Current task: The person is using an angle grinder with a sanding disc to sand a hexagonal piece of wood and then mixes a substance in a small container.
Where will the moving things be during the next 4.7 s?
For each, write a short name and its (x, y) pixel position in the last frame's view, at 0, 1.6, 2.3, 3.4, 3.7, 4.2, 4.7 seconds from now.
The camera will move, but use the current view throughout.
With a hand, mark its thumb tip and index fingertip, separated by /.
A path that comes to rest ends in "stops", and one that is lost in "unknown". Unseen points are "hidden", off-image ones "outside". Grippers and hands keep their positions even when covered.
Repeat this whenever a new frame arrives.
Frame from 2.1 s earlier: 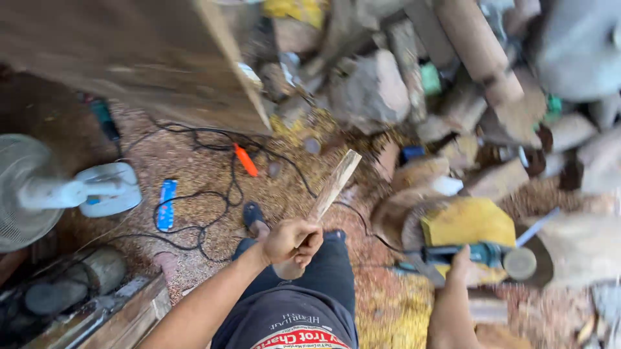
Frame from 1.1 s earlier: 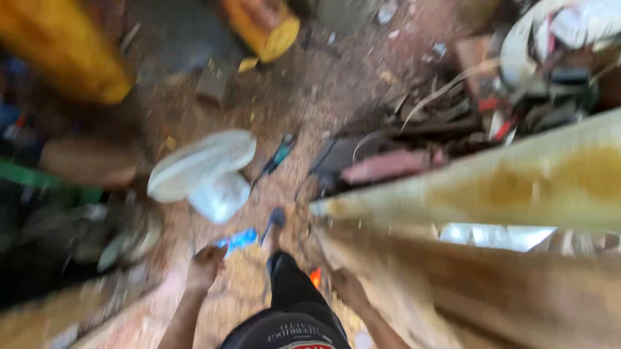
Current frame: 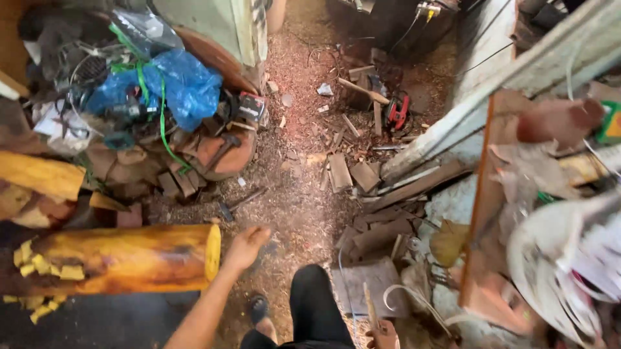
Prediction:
flat wooden stick: (371, 310) (374, 48) outside outside outside outside outside
left hand: (269, 235)/(264, 231) outside outside outside outside outside outside
right hand: (372, 323)/(376, 322) (374, 46)/(373, 48) outside outside outside outside outside

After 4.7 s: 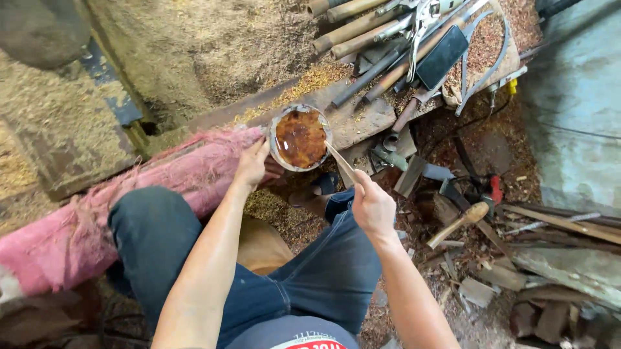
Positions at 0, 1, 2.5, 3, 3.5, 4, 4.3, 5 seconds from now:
flat wooden stick: (346, 169) (340, 147) (341, 131) (322, 148) (338, 139) (322, 153) (318, 166) (333, 150)
left hand: (267, 140)/(271, 134) (174, 140)/(174, 126) (205, 148)/(206, 141) (209, 150)/(209, 143) stops
right hand: (356, 183)/(357, 169) (350, 157)/(343, 149) (351, 142)/(344, 135) (351, 151)/(343, 142) (357, 162)/(352, 151) (348, 162)/(342, 150) (338, 183)/(334, 170) (348, 159)/(342, 145)

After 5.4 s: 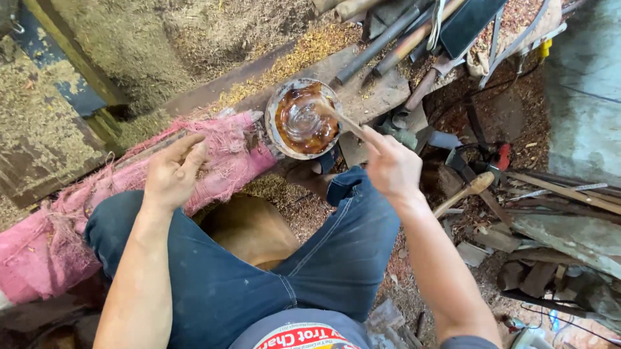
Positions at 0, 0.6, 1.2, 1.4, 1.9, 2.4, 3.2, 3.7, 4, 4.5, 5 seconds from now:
flat wooden stick: (349, 124) (349, 126) (354, 123) (354, 146) (323, 153) (344, 129) (344, 154) (333, 132) (353, 146) (320, 119) (347, 118)
right hand: (360, 146)/(353, 133) (360, 143)/(352, 132) (377, 136)/(368, 129) (378, 157)/(370, 149) (347, 174)/(345, 160) (359, 161)/(356, 147) (359, 166)/(351, 151) (352, 152)/(343, 137) (367, 161)/(362, 150) (349, 143)/(344, 129) (358, 140)/(352, 126)

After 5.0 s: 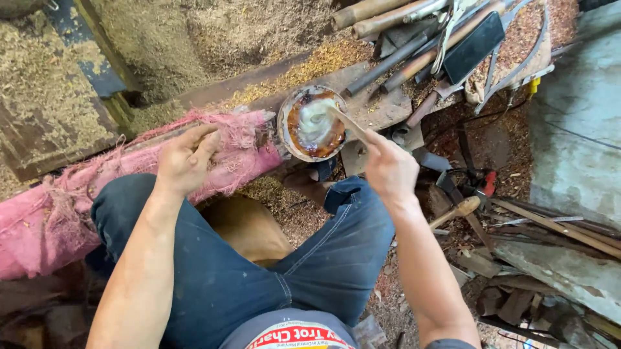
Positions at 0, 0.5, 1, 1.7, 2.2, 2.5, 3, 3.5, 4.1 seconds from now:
flat wooden stick: (353, 126) (352, 154) (367, 125) (369, 143) (341, 170) (348, 169) (354, 131) (368, 148) (362, 147)
left hand: (216, 138)/(218, 129) (217, 141)/(220, 131) (278, 133)/(284, 132) (288, 152)/(293, 147) (288, 156)/(301, 155) (293, 158)/(305, 155) (245, 200)/(251, 186) (215, 185)/(217, 168) (217, 188)/(217, 172)
right hand: (362, 147)/(358, 134) (370, 154)/(365, 144) (388, 147)/(382, 138) (382, 172)/(379, 161) (360, 182)/(358, 171) (364, 179)/(360, 167) (364, 157)/(358, 145) (375, 159)/(364, 148) (367, 159)/(357, 147)

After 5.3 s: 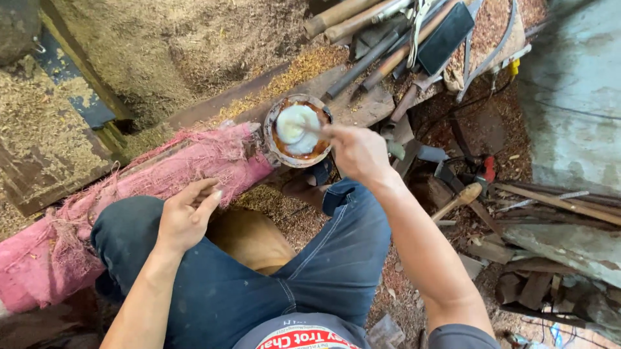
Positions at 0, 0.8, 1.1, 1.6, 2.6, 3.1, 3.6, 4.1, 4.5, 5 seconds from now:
flat wooden stick: (318, 131) (345, 158) (345, 158) (344, 149) (335, 136) (351, 123) (354, 137) (353, 123) (348, 148) (335, 139)
left hand: (217, 197)/(216, 183) (216, 195)/(215, 181) (217, 195)/(215, 180) (259, 161)/(256, 151) (295, 165)/(292, 157) (263, 135)/(260, 122) (264, 128)/(269, 120) (265, 129)/(268, 121) (266, 128)/(271, 123) (265, 132)/(273, 129)
right hand: (344, 142)/(336, 133) (370, 165)/(364, 157) (368, 170)/(362, 161) (356, 179)/(355, 169) (357, 154)/(342, 141) (370, 136)/(353, 125) (383, 131)/(367, 126) (377, 127)/(368, 122) (367, 161)/(362, 152) (350, 152)/(344, 142)

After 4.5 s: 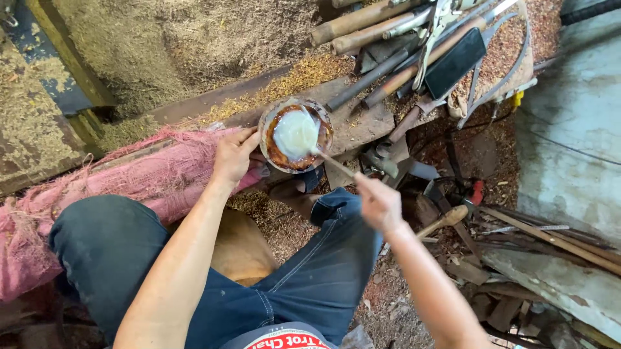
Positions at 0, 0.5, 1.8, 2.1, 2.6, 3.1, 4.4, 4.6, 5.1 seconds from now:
flat wooden stick: (341, 167) (328, 158) (309, 141) (315, 155) (326, 150) (332, 150) (314, 146) (332, 132) (340, 136)
left hand: (257, 135)/(263, 129) (256, 138)/(265, 135) (163, 128)/(178, 121) (161, 127)/(178, 122) (164, 124)/(181, 120) (169, 127)/(184, 124) (180, 133)/(193, 131) (181, 133)/(194, 131) (186, 131)/(199, 130)
right hand: (359, 182)/(354, 173) (342, 173)/(337, 162) (340, 153)/(322, 139) (344, 156)/(331, 147) (346, 163)/(343, 152) (347, 166)/(344, 155) (342, 154)/(336, 145) (349, 152)/(344, 144) (356, 148)/(351, 140)

